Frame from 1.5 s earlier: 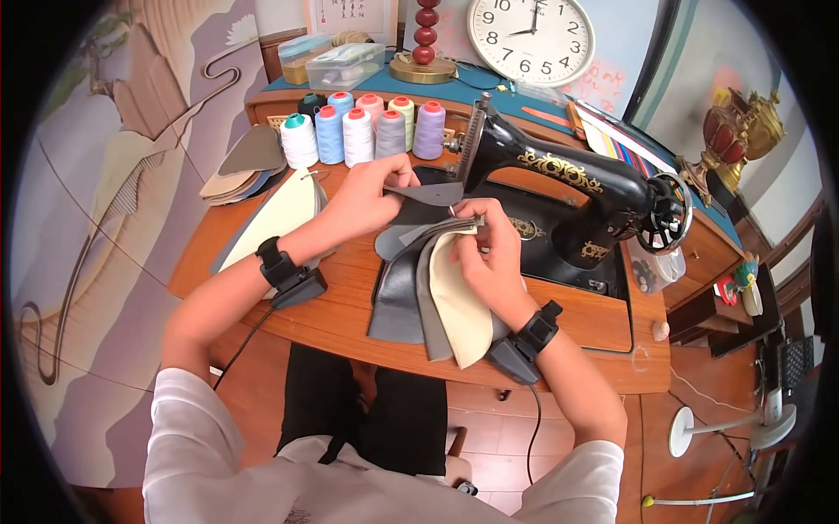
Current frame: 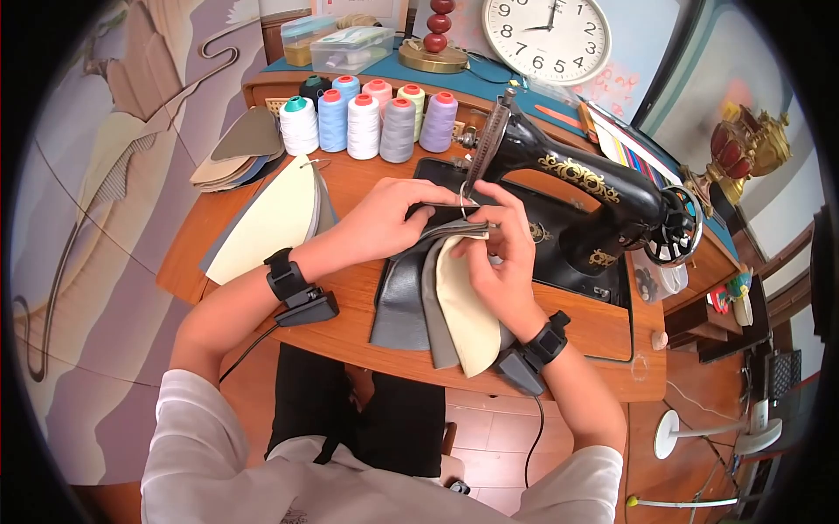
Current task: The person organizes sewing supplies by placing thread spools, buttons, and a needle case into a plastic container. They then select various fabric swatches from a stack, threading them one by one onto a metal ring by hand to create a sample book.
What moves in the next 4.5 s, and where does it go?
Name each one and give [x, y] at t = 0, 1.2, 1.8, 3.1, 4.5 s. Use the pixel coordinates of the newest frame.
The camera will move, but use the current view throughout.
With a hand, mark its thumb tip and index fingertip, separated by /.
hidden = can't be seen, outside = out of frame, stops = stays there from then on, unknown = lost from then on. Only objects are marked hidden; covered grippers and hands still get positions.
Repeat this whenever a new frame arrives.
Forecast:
dark gray fabric swatch: [433, 210] [408, 227] [407, 226] [408, 225] hidden
olive-brown fabric swatch: [249, 135] [249, 135] [250, 133] [239, 106] [439, 207]
left hand: [432, 212]/[460, 201] [264, 125]/[268, 136] [250, 134]/[229, 134] [233, 92]/[231, 88] [422, 218]/[454, 190]

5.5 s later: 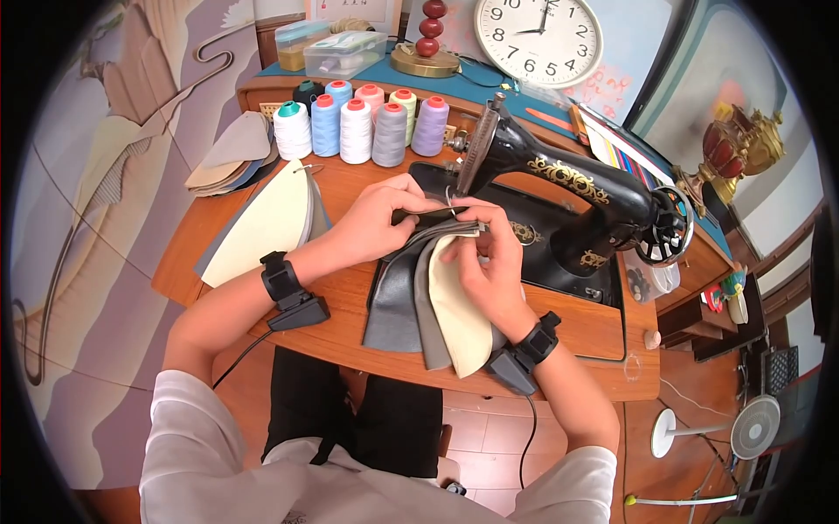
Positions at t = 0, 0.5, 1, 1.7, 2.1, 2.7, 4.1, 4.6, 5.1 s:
olive-brown fabric swatch: [422, 215] [424, 211] [402, 225] [405, 225] [407, 226] [399, 251] hidden hidden hidden
gray-taupe fabric swatch: [239, 140] [239, 140] [239, 140] [250, 135] [233, 115] [495, 222] [452, 219] [449, 221] [449, 243]
left hand: [409, 219]/[439, 207] [395, 237]/[414, 228] [253, 139]/[247, 144] [242, 142]/[213, 140] [221, 115]/[204, 108] [403, 216]/[399, 206] [417, 217]/[437, 195] [418, 223]/[448, 191] [395, 220]/[438, 205]

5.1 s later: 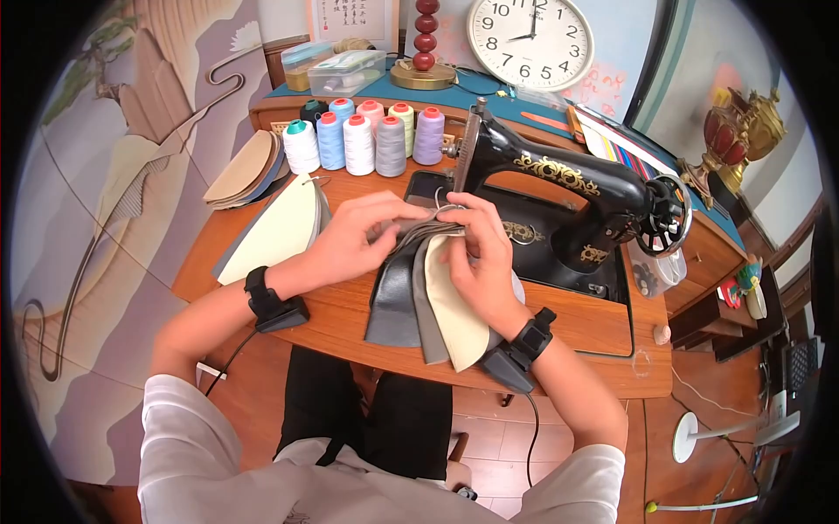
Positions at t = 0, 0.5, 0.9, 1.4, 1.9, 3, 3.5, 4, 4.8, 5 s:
gray-taupe fabric swatch: [409, 223] [392, 232] [392, 231] [393, 231] [393, 231] [392, 255] [381, 260] stops
beige fabric swatch: [240, 166] [240, 166] [240, 166] [242, 160] [273, 95] [427, 205] [424, 215] [423, 217] [418, 210] [417, 219]
left hand: [390, 221]/[427, 205] [313, 188]/[336, 168] [236, 158]/[229, 154] [249, 162]/[227, 154] [274, 89]/[276, 83] [441, 227]/[449, 194] [435, 238]/[447, 218] [427, 241]/[438, 213] [417, 187]/[421, 186] [420, 192]/[425, 192]
right hand: [458, 239]/[444, 215] [460, 241]/[442, 219] [459, 239]/[441, 216] [457, 240]/[440, 217] [459, 241]/[441, 217] [457, 245]/[442, 225] [455, 246]/[427, 239] [455, 245]/[435, 227] [461, 236]/[455, 195] [461, 244]/[446, 208]

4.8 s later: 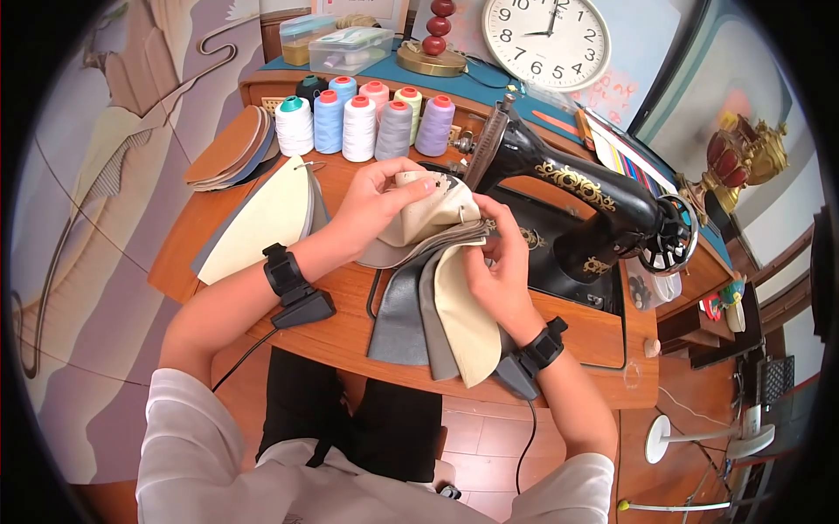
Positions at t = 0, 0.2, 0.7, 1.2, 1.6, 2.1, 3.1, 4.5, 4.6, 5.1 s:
beige fabric swatch: [427, 210] [425, 219] [421, 227] [415, 240] [416, 236] [440, 210] [395, 232] [400, 211] [401, 212] [427, 201]
orange-brown fabric swatch: [224, 145] [224, 145] [224, 145] [224, 145] [224, 145] [224, 145] [224, 145] [233, 80] [269, 64] [432, 206]
left hand: [431, 185]/[433, 184] [433, 191]/[437, 191] [435, 199]/[443, 202] [423, 209]/[443, 219] [436, 208]/[445, 199] [452, 227]/[467, 200] [436, 193]/[440, 202] [234, 66]/[226, 76] [267, 73]/[257, 74] [388, 242]/[398, 220]
right hand: [473, 242]/[471, 198] [471, 251]/[460, 211] [471, 261]/[447, 226] [463, 272]/[433, 243] [463, 257]/[450, 223] [477, 228]/[477, 196] [475, 242]/[463, 211] stops

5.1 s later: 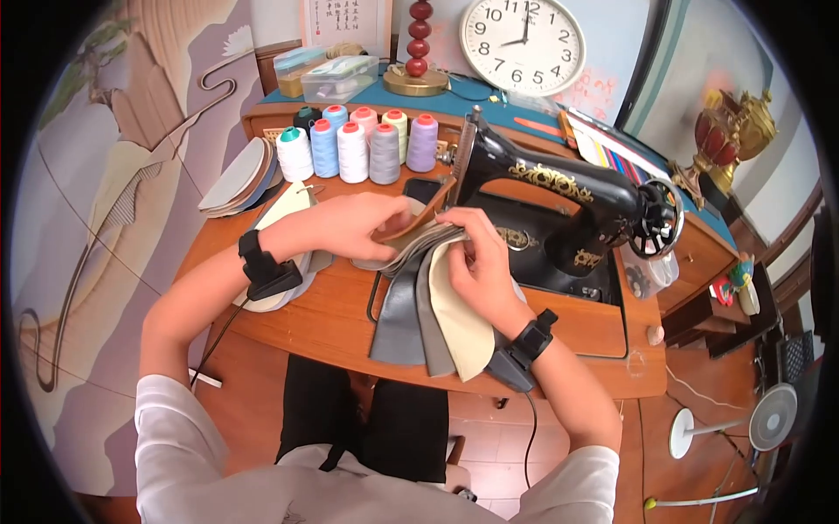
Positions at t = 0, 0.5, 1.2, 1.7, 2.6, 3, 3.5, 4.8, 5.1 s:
bunch of fabric swatches on a metal ring: [430, 304] [432, 306] [423, 311] [419, 320] [423, 313] [426, 317] [425, 319] stops
orange-brown fabric swatch: [419, 215] [430, 205] [408, 222] [408, 233] [413, 233] [414, 233] [410, 234] [409, 248] [412, 244]
left hand: [382, 250]/[390, 231] [400, 233]/[443, 192] [419, 229]/[428, 203] [425, 241]/[439, 216] [423, 229]/[434, 220] [425, 219]/[432, 214] [425, 209]/[431, 212] [413, 219]/[430, 221] [417, 218]/[430, 211]
right hand: [460, 245]/[442, 219] [460, 248]/[444, 221] [452, 251]/[435, 230] [452, 267]/[430, 250] [458, 246]/[450, 212] [457, 255]/[446, 229] [449, 260]/[438, 231] [446, 276]/[427, 242] [445, 266]/[429, 234]

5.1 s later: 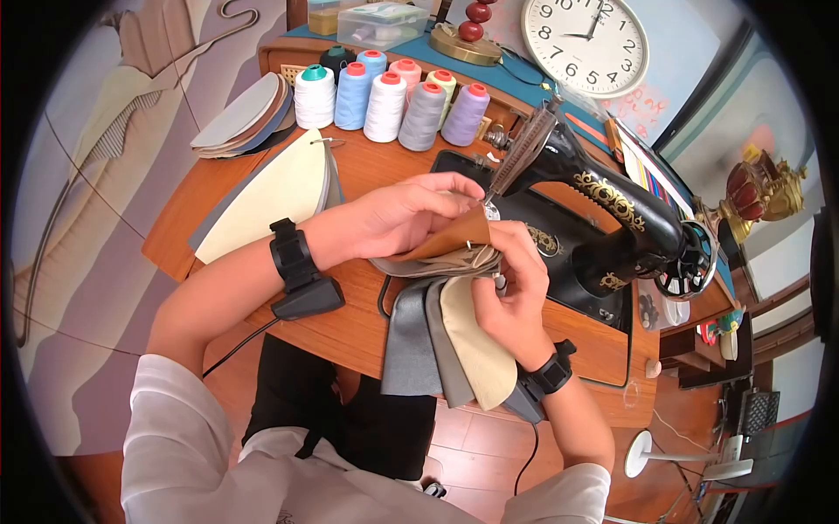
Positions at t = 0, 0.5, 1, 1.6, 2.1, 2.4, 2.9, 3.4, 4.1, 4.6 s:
orange-brown fabric swatch: [450, 237] [449, 232] [457, 230] [450, 237] [398, 215] [400, 215] [402, 215] [462, 226] [471, 239] [448, 239]
light gray fabric swatch: [237, 113] [237, 113] [237, 113] [237, 113] [237, 113] [244, 108] [237, 71] [458, 228] [471, 205] [448, 193]
left hand: [465, 209]/[479, 202] [471, 219]/[482, 211] [476, 253]/[493, 228] [490, 220]/[477, 223] [256, 83]/[246, 89] [248, 112]/[222, 106] [236, 57]/[226, 55] [420, 224]/[433, 206] [455, 234]/[500, 195] [456, 207]/[471, 168]
right hand: [482, 271]/[477, 232] [489, 253]/[504, 210] [496, 251]/[504, 210] [497, 252]/[494, 224] [497, 254]/[492, 223] [500, 254]/[493, 225] [501, 255]/[494, 224] [498, 254]/[494, 233] [499, 251]/[499, 229] [495, 259]/[492, 234]

